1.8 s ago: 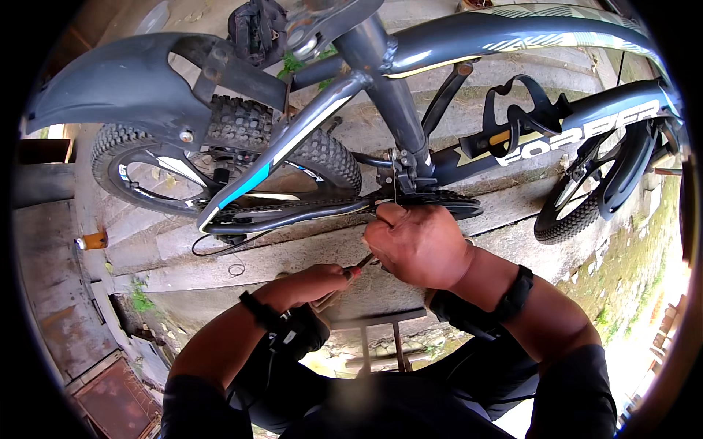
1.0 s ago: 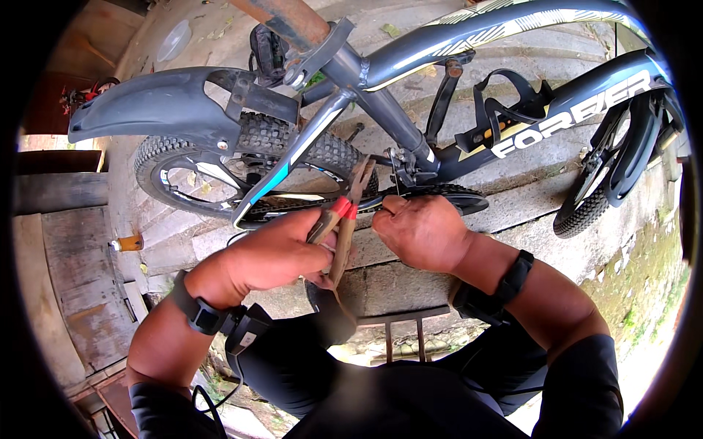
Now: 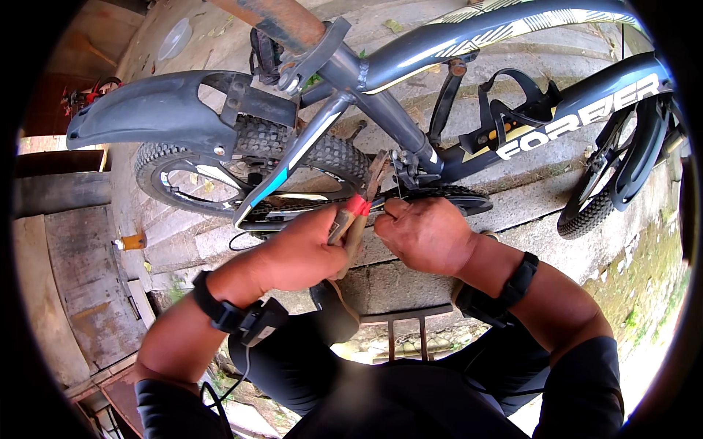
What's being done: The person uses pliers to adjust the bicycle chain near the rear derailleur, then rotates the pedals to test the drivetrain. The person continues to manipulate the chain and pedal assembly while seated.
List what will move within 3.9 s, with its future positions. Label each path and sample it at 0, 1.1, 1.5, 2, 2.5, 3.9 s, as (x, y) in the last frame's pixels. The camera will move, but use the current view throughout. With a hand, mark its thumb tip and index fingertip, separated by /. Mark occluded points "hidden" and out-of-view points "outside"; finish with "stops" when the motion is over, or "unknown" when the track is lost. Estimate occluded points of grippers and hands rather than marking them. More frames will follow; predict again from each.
left hand: (337, 254)/(362, 225) (341, 256)/(364, 235) (359, 237)/(359, 200) (340, 261)/(366, 231) (339, 259)/(370, 229) (325, 267)/(362, 229)

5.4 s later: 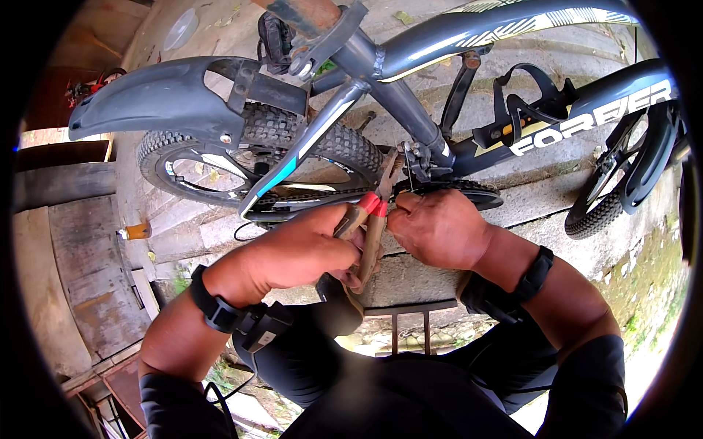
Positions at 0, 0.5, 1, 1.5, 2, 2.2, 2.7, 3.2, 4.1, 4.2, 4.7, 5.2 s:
red-and-tan handled pliers: (372, 206) (373, 199) (379, 203) (374, 205) (373, 199) (374, 196) (372, 203) (377, 210) (357, 214) (352, 216) (335, 241) (309, 256)
left hand: (347, 262)/(382, 222) (344, 258)/(382, 224) (379, 236)/(380, 205) (361, 258)/(384, 219) (344, 260)/(385, 220) (349, 253)/(384, 212) (352, 261)/(387, 219) (371, 253)/(390, 216) (345, 266)/(372, 220) (342, 270)/(366, 219) (334, 283)/(349, 242) (328, 310)/(348, 268)
right hand: (405, 230)/(408, 226) (406, 229)/(407, 226) (406, 231)/(407, 227) (406, 231)/(409, 226) (406, 233)/(407, 228) (408, 234)/(408, 230) (413, 238)/(412, 232) (409, 243)/(409, 235) (389, 237)/(393, 227) (389, 237)/(391, 227) (422, 210)/(403, 174) (470, 159)/(463, 135)

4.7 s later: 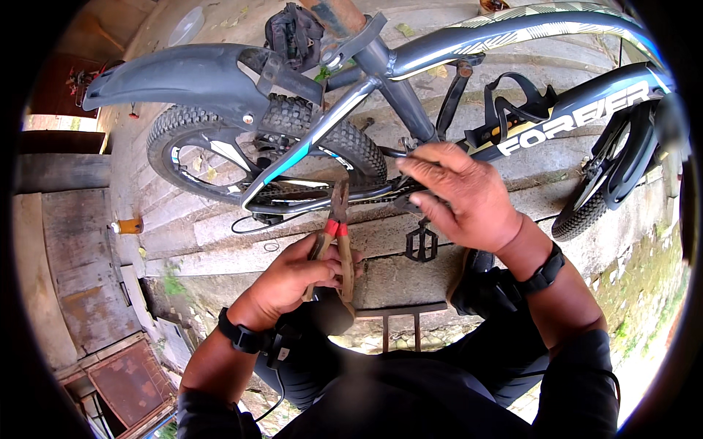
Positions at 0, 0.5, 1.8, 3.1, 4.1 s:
red-and-tan handled pliers: (335, 230) (311, 243) (388, 187) (388, 187) (375, 178)
left hand: (334, 269)/(348, 233) (327, 295)/(346, 257) (381, 250)/(396, 198) (386, 241)/(403, 215) (375, 229)/(388, 185)
right hand: (420, 200)/(403, 165) (463, 153)/(457, 131) (451, 155)/(445, 136) (418, 167)/(427, 110) (420, 164)/(433, 112)

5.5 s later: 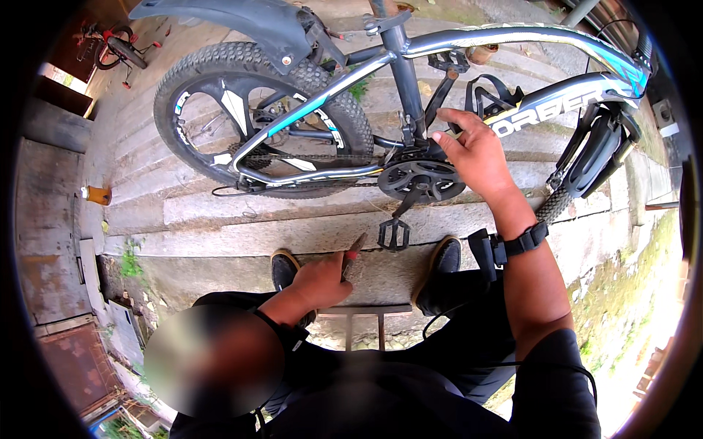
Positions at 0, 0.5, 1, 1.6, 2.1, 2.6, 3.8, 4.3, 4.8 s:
red-and-tan handled pliers: (350, 257) (366, 270) (381, 290) (381, 281) (379, 284) (374, 287) (369, 281) (370, 280) (341, 268)
left hand: (346, 283)/(343, 260) (347, 291)/(354, 269) (355, 305)/(361, 278) (353, 299)/(358, 274) (351, 299)/(358, 276) (348, 302)/(354, 280) (344, 298)/(354, 282) (345, 297)/(355, 282) (328, 288)/(335, 275)
right hand: (436, 138)/(442, 120) (427, 148)/(431, 132) (429, 159)/(434, 144) (429, 164)/(434, 148) (427, 160)/(432, 143) (430, 156)/(430, 139) (435, 154)/(438, 135) (435, 152)/(436, 137) (430, 150)/(434, 132)

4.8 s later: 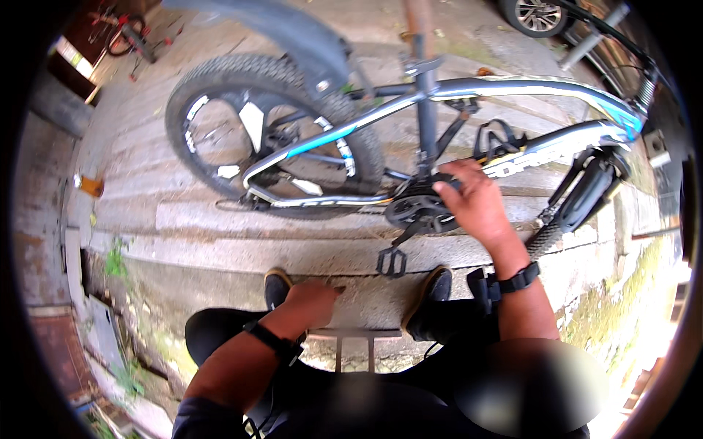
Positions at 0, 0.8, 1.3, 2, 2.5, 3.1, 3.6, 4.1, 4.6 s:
red-and-tan handled pliers: (336, 291) (329, 275) (325, 266) (323, 263) (328, 274) stops
left hand: (327, 309)/(333, 297) (321, 292)/(314, 280) (324, 285)/(315, 272) (351, 295)/(345, 279) (359, 299)/(353, 285) (218, 322)/(218, 311) (80, 328)/(91, 331) (54, 152)/(61, 160) (135, 8)/(137, 15)
right hand: (441, 186)/(445, 169) (443, 188)/(449, 171) (447, 183)/(453, 165) (432, 184)/(437, 167) (403, 183)/(406, 175) unknown

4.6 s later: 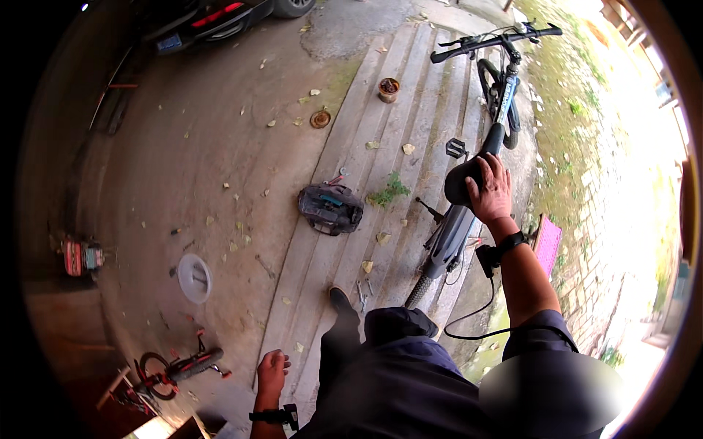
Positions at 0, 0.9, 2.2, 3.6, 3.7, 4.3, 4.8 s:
gray and blue Forever mountain bike: (475, 181) (483, 165) (472, 166) (454, 192) (454, 192) (447, 195) (436, 194)
left hand: (280, 352)/(281, 351) (454, 66)/(440, 52) (429, 35)/(419, 20) (426, 30)/(418, 21) (426, 30)/(418, 21) (415, 20)/(407, 14) (417, 20)/(411, 17)
right hand: (469, 179)/(480, 156) (473, 193)/(498, 185) (472, 159)/(467, 166) (503, 195)/(504, 199) (502, 198)/(503, 202) (493, 211)/(496, 206) (489, 216)/(487, 216)

